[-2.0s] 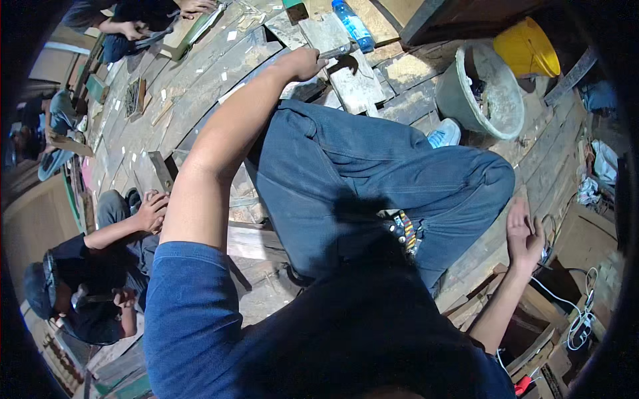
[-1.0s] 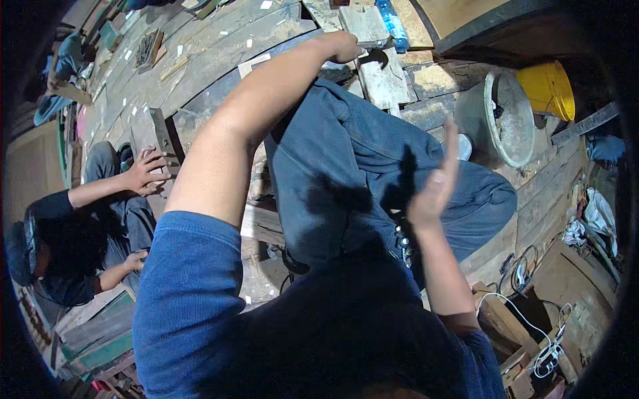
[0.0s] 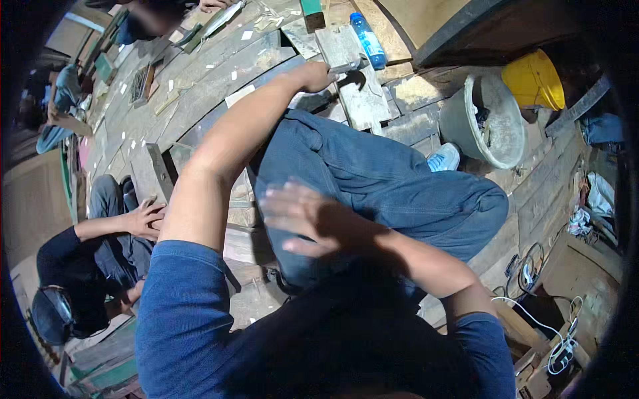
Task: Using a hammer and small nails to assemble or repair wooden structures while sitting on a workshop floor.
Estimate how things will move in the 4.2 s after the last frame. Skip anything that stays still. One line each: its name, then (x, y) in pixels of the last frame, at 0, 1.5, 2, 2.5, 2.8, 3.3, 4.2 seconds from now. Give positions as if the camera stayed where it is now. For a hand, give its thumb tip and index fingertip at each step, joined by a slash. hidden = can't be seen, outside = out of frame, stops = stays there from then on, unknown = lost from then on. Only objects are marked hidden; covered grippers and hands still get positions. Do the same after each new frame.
right hand: (285, 229)/(273, 189) (373, 108)/(375, 105) (369, 112)/(374, 97) (386, 101)/(387, 98) (386, 102)/(387, 101) (382, 104)/(384, 100) (381, 106)/(382, 104)

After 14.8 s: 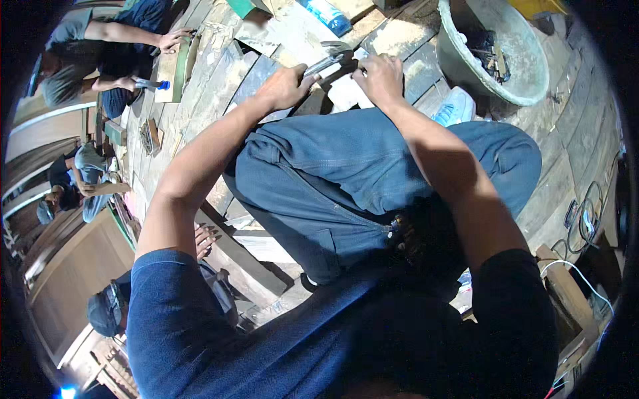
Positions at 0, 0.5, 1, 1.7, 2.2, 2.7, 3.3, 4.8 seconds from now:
metal claw hammer: (321, 66) (314, 54) (324, 62) (311, 56) (310, 54) (309, 51) (308, 52) (325, 56)
left hand: (316, 77)/(302, 75) (312, 67)/(300, 69) (320, 72)/(305, 72) (309, 68)/(294, 68) (306, 65)/(291, 70) (308, 62)/(292, 69) (306, 63)/(293, 65) (323, 68)/(307, 71)
right hand: (357, 72)/(360, 67) (359, 71)/(360, 64) (361, 72)/(365, 67) (361, 64)/(364, 62) (360, 64)/(363, 61) (366, 59)/(366, 56) (361, 62)/(364, 57) (367, 64)/(368, 61)

